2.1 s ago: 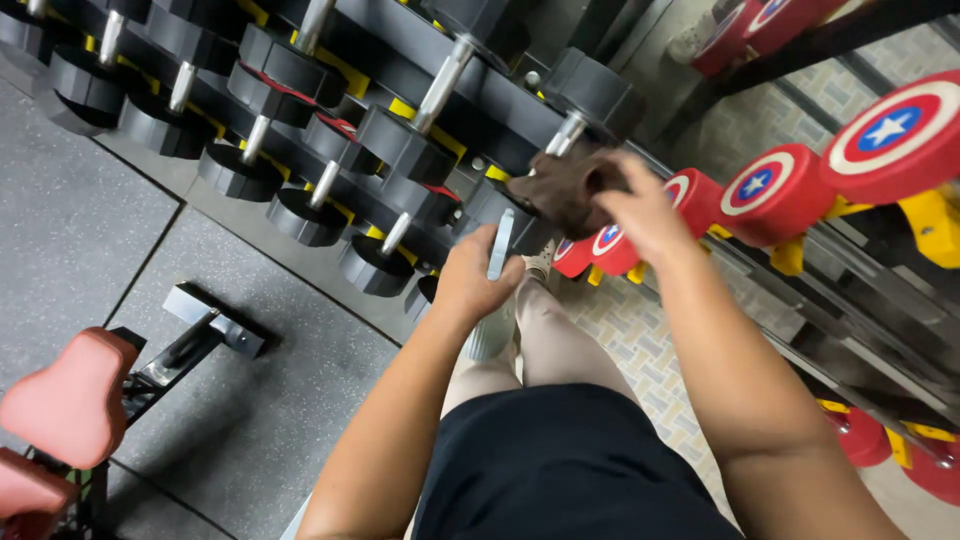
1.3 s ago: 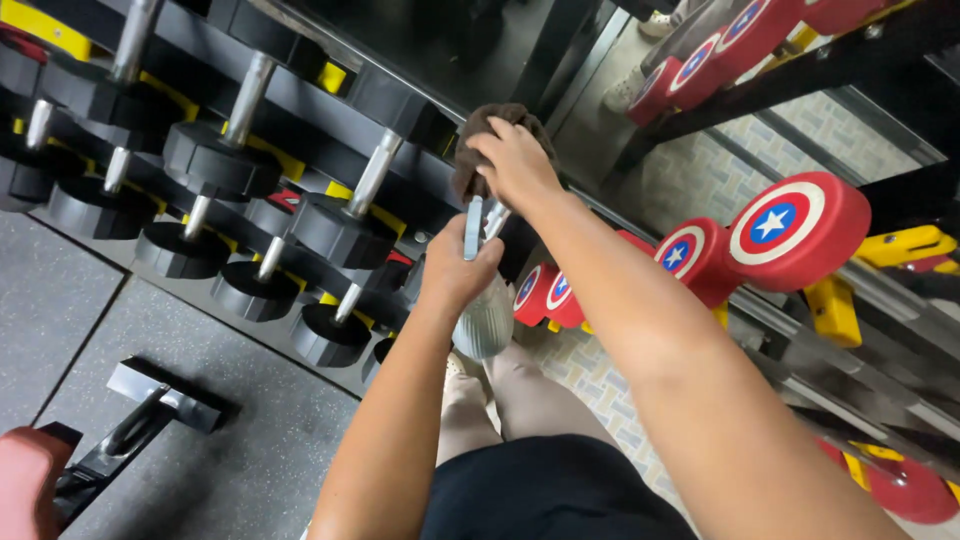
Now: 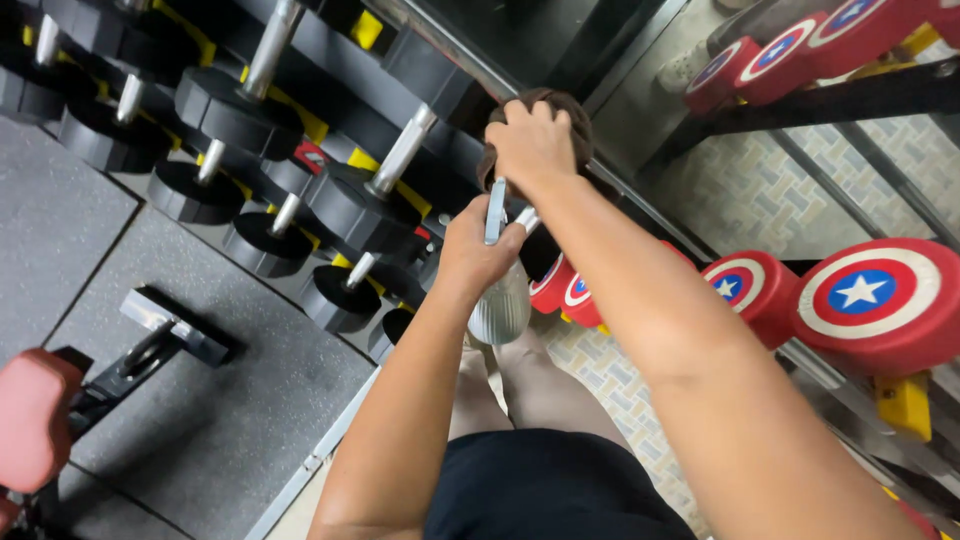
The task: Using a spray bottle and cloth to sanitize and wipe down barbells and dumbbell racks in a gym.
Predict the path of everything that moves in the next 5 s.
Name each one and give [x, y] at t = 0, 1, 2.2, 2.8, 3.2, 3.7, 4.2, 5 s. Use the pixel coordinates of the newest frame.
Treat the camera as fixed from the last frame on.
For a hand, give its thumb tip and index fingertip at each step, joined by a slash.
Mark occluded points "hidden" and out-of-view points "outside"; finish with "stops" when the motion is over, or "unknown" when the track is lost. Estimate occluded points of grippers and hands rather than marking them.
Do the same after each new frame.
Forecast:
clear ribbed spray bottle: [498, 282] [501, 278] [484, 280] [492, 300] [484, 306] [438, 350] [421, 356] [420, 365]
brown cloth: [543, 132] [564, 158] [540, 220] [533, 215] [563, 245] [558, 207] [458, 238] [421, 238]
left hand: [516, 225]/[501, 207] [522, 227]/[507, 212] [525, 239]/[516, 222] [531, 259]/[519, 251] [521, 259]/[513, 251] [461, 299]/[453, 291] [437, 308]/[431, 296] [420, 313]/[416, 306]
right hand: [502, 164]/[493, 143] [543, 220]/[531, 197] [541, 213]/[540, 197] [529, 200]/[513, 193] [562, 232]/[557, 218] [563, 230]/[550, 194] [469, 278]/[441, 254] [428, 287]/[404, 264]

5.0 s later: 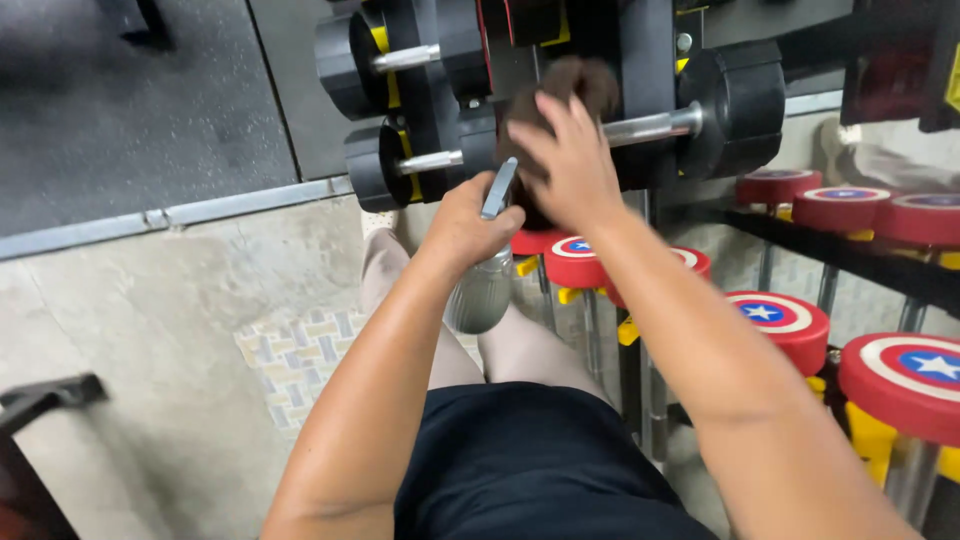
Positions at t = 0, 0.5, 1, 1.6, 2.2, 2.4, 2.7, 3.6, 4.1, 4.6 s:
clear ribbed spray bottle: [483, 270] [473, 272] [484, 283] [495, 282] [425, 283] [417, 282] [427, 266] [441, 266] [443, 262] [453, 285]
brown cloth: [558, 108] [550, 131] [590, 125] [615, 140] [474, 127] [446, 119] [468, 121] [487, 155] [462, 137] [492, 177]
left hand: [516, 212]/[503, 192] [503, 217]/[491, 196] [514, 227]/[500, 211] [523, 228]/[510, 205] [441, 220]/[429, 203] [430, 221]/[419, 203] [446, 206]/[435, 190] [461, 207]/[448, 180] [464, 208]/[450, 192] [472, 233]/[460, 218]
right hand: [526, 174]/[516, 129] [527, 187]/[527, 142] [583, 164]/[583, 119] [597, 189]/[589, 139] [457, 162]/[451, 110] [436, 118]/[449, 76] [453, 181]/[460, 123] [497, 198]/[487, 153] [482, 181]/[463, 146] [500, 172]/[493, 149]

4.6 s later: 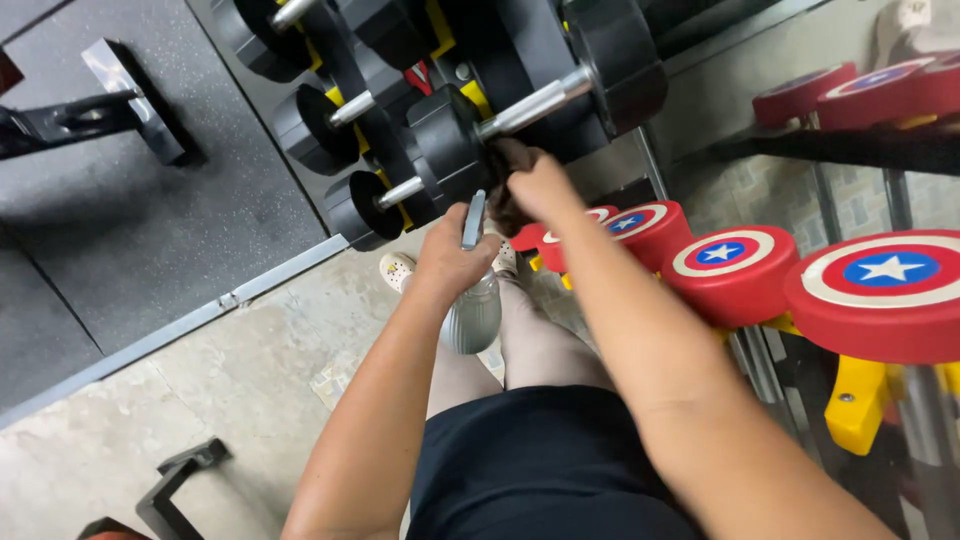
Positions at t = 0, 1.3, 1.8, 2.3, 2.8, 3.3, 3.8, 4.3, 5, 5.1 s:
clear ribbed spray bottle: [471, 297] [504, 330] [507, 342] [510, 345] [513, 341] [504, 335] [505, 328] [481, 295] [483, 240] [485, 256]
brown cloth: [507, 183] [583, 169] [582, 175] [601, 182] [585, 178] [570, 243] [530, 139] [502, 178] [494, 60] [482, 103]
left hand: [491, 238]/[477, 224] [514, 276]/[501, 252] [516, 287]/[511, 265] [517, 287]/[513, 274] [521, 284]/[513, 270] [515, 276]/[506, 263] [516, 270]/[510, 257] [505, 234]/[493, 228] [492, 177]/[470, 159] [489, 191]/[470, 181]
right hand: [515, 177]/[507, 153] [556, 229]/[570, 201] [575, 216]/[584, 202] [585, 279]/[591, 244] [567, 237]/[581, 213] [570, 289]/[579, 282] [530, 161]/[534, 147] [550, 160]/[511, 156] [499, 112]/[497, 82] [490, 149]/[474, 121]

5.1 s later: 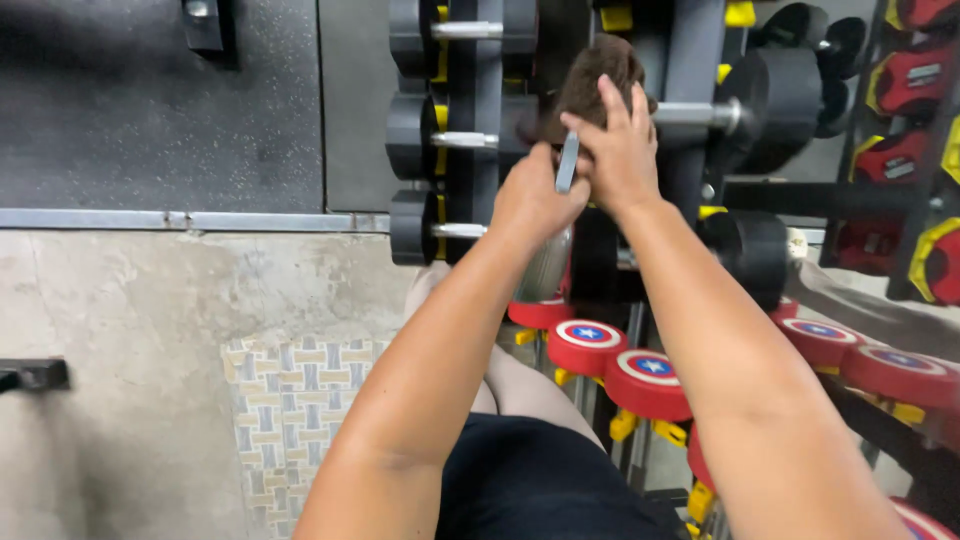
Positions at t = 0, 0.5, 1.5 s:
clear ribbed spray bottle: [552, 245] [534, 285] [529, 305]
brown cloth: [597, 90] [668, 156] [594, 245]
left hand: [583, 183]/[557, 164] [567, 228]/[538, 205] [566, 257]/[546, 229]
right hand: [584, 138]/[583, 105] [587, 176]/[595, 151] [566, 253]/[563, 239]

